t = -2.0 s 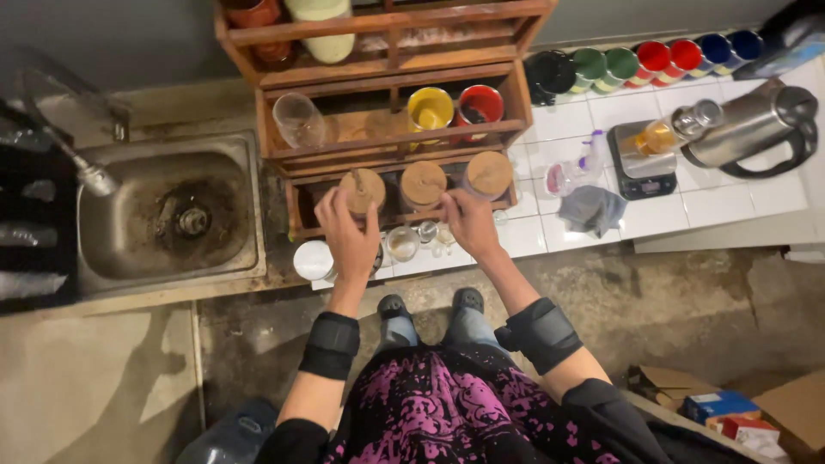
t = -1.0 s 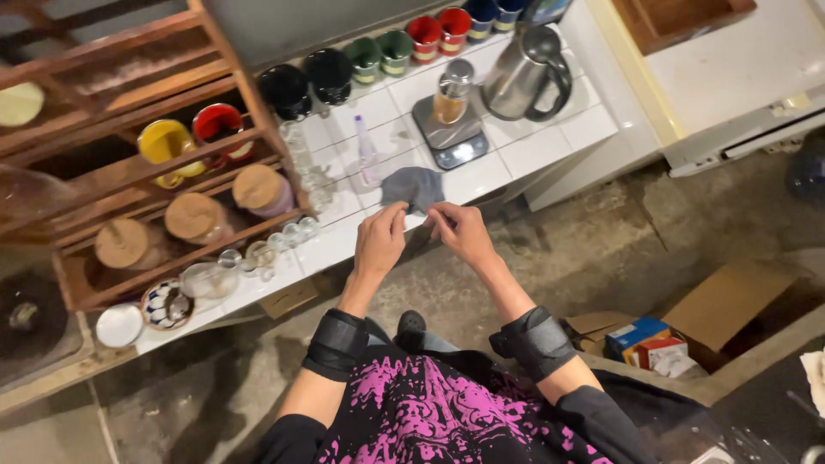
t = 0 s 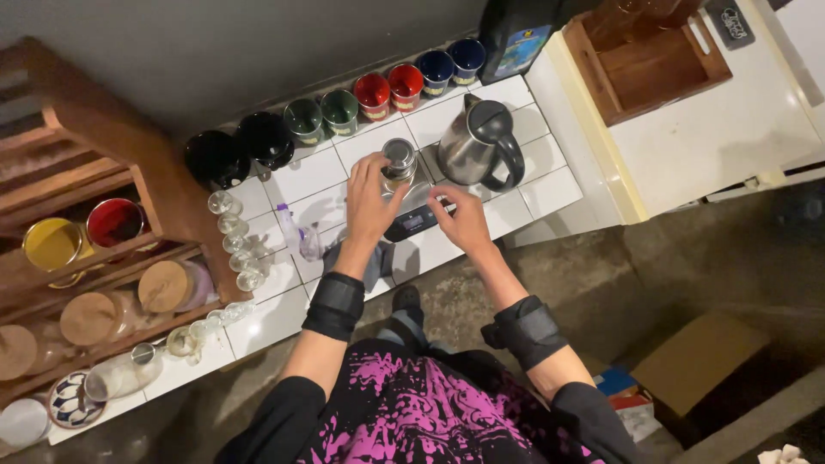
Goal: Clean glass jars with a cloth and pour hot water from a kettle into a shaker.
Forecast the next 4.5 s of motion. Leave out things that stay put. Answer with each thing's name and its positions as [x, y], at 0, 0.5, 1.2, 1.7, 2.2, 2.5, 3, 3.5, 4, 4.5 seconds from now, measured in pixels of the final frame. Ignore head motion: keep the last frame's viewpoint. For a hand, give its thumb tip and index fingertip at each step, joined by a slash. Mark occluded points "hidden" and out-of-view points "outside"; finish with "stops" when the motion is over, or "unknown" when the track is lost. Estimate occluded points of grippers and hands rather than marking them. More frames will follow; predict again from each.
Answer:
round metal lid: [398, 152] [398, 156] [360, 208] [353, 248] [361, 241] hidden hidden hidden hidden hidden
steel electric kettle: [478, 142] [478, 142] [478, 142] [478, 142] [478, 142] [474, 129] [480, 131] [481, 137] [472, 135] [467, 123]
left hand: [405, 188]/[386, 163] [407, 170]/[392, 140] [372, 213]/[347, 191] [364, 252]/[343, 232] [379, 243]/[351, 224] [388, 214]/[363, 200] [392, 186]/[362, 172] [379, 168]/[358, 156] [386, 164]/[368, 149] [389, 158]/[380, 145]
right hand: [430, 200]/[430, 193] [426, 184]/[428, 176] [419, 194]/[420, 193] [424, 187]/[422, 189] [487, 140]/[511, 122] [492, 148]/[500, 150] [528, 111]/[517, 136] [532, 93]/[525, 121] [492, 110]/[503, 112] [473, 105]/[493, 98]

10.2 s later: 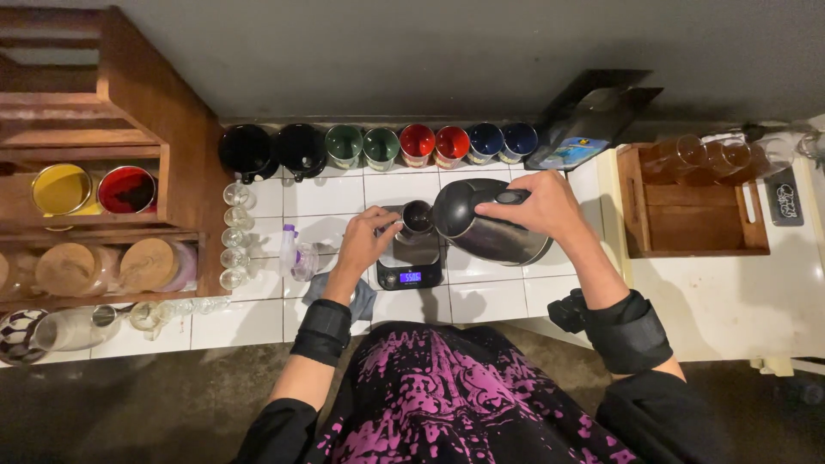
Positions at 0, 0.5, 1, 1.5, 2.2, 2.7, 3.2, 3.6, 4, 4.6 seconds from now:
left hand: [400, 226]/[398, 216] [400, 225]/[397, 215] [400, 226]/[396, 217] [399, 226]/[397, 217] [400, 225]/[396, 215] [398, 225]/[396, 216] [399, 226]/[396, 216] [399, 226]/[396, 217] [396, 236]/[386, 212] [362, 297]/[351, 274]
right hand: [484, 211]/[508, 202] [487, 212]/[505, 200] [486, 205]/[514, 196] [482, 210]/[510, 203] [485, 203]/[513, 197] [479, 206]/[509, 197] [486, 207]/[516, 202] [489, 206]/[508, 199] [514, 212]/[523, 219] [514, 241]/[519, 252]

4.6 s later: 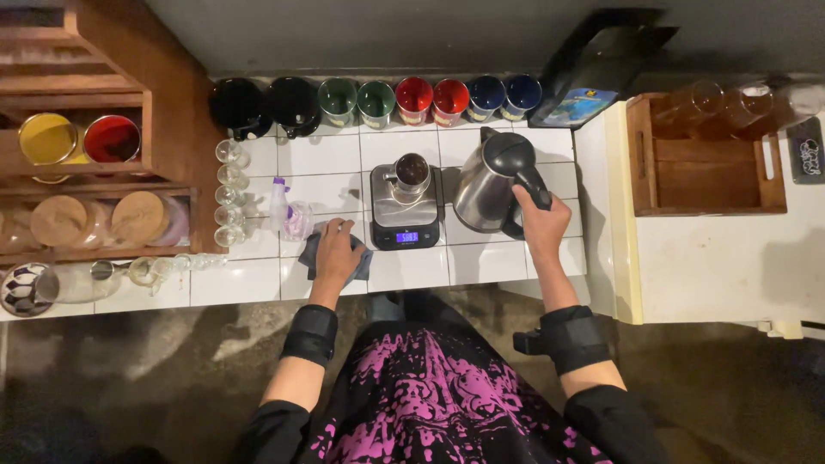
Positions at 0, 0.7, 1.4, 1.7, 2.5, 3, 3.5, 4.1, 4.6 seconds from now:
round metal lid: hidden [344, 254] [350, 217] [380, 185] [411, 176] [401, 166] stops
gray cloth: [353, 260] [353, 260] [353, 260] [353, 260] [353, 260] [353, 260] [353, 260] [310, 259] [308, 241]
clear spray bottle with purple nozzle: [290, 215] [290, 215] [290, 215] [290, 215] [290, 215] [290, 215] [290, 215] [290, 215] [248, 244]
left hand: [363, 247]/[352, 224] [345, 267]/[336, 238] [367, 233]/[341, 203] [398, 203]/[372, 164] [421, 199]/[410, 152] [385, 186]/[377, 195] [356, 261]/[352, 266] [289, 236]/[255, 226] [261, 249]/[248, 244]
right hand: [518, 187]/[524, 200] [507, 192]/[515, 207] [510, 195]/[542, 189] [483, 184]/[495, 173] [440, 196]/[447, 179] [437, 210]/[445, 229] [390, 258]/[389, 258] [327, 257]/[337, 234] [315, 250]/[326, 237]

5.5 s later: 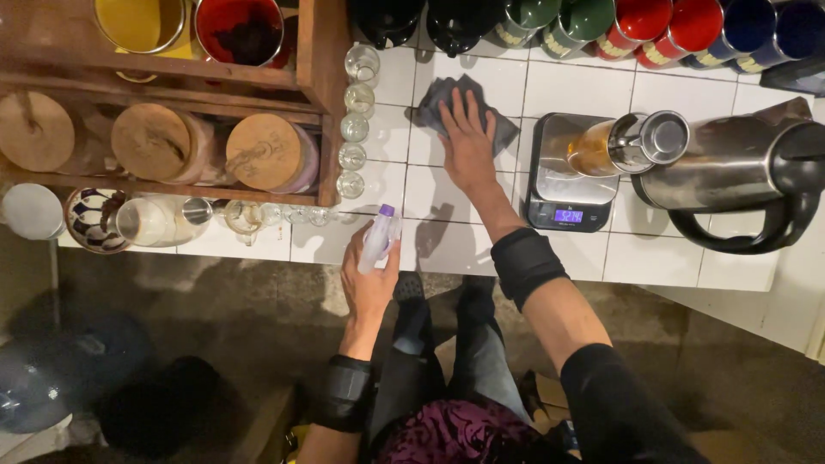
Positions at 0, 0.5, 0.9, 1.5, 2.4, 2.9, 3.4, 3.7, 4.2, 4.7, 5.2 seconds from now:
gray cloth: [464, 113] [471, 263] [569, 331] [520, 374] [491, 159] [406, 117] [365, 329] [479, 310] [577, 371] [811, 344] [799, 336]
clear spray bottle with purple nozzle: [380, 240] [342, 251] [347, 253] [348, 258] [336, 266] [323, 267] [312, 288] [321, 289] [385, 255] [450, 207] [461, 186]
left hand: [397, 242]/[373, 225] [373, 257]/[352, 244] [380, 265]/[359, 266] [384, 271]/[366, 257] [366, 265]/[347, 243] [352, 268]/[335, 250] [342, 287]/[318, 274] [355, 293]/[335, 281] [414, 269]/[394, 258] [473, 223]/[452, 211] [474, 230]/[439, 196]
right hand: [444, 138]/[442, 104] [433, 264]/[410, 243] [510, 283]/[511, 256] [440, 309]/[431, 288] [454, 182]/[487, 148] [445, 159]/[443, 119] [410, 297]/[396, 277] [489, 244]/[492, 219] [476, 299]/[471, 279] [651, 301]/[665, 294] [608, 284]/[630, 252]

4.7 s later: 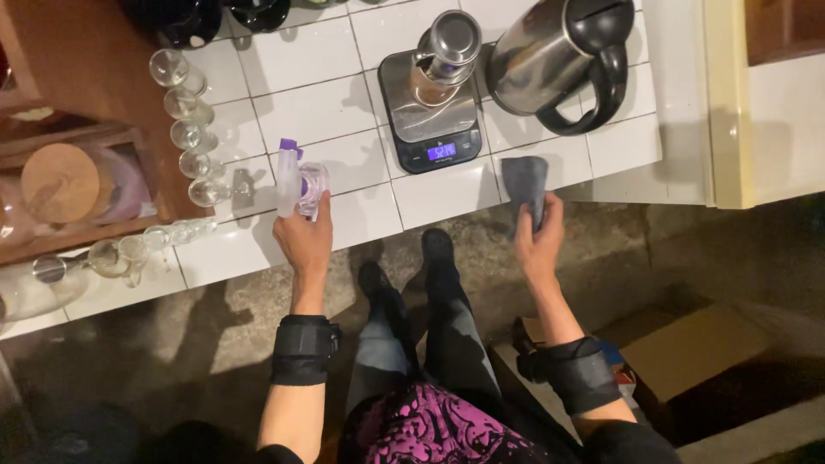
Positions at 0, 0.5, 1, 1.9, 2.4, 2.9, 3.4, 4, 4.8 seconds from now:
gray cloth: [525, 187] [509, 185] [390, 213] [276, 238] [286, 296] [362, 248] [453, 235] [581, 208] [627, 149]
clear spray bottle with purple nozzle: [300, 184] [308, 160] stops
left hand: [328, 192]/[307, 188] [342, 199]/[297, 179] [278, 243]/[268, 229] [222, 275]/[207, 261] [220, 268]/[230, 259] [358, 243]/[351, 224] [436, 238]/[431, 220] [542, 213]/[529, 207] [566, 182]/[561, 171]
right hand: [524, 209]/[535, 199] [494, 208]/[499, 172] [392, 249]/[379, 209] [302, 260]/[271, 229] [322, 279]/[303, 266] [393, 244]/[391, 222] [478, 230]/[487, 222] [597, 197]/[598, 194] [633, 153]/[639, 147]

